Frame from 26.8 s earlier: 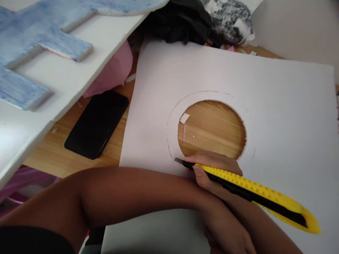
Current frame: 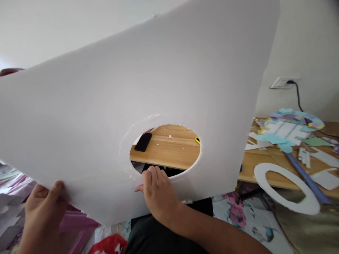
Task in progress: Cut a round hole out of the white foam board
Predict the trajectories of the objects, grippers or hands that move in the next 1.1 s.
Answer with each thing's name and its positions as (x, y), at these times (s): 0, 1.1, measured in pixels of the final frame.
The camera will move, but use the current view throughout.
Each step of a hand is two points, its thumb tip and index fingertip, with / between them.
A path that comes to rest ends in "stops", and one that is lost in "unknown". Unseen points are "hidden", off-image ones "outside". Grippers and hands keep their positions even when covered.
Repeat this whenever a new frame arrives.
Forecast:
white foam board with round hole: (146, 116) (129, 133)
right hand: (137, 182)/(145, 182) (160, 174)/(162, 170)

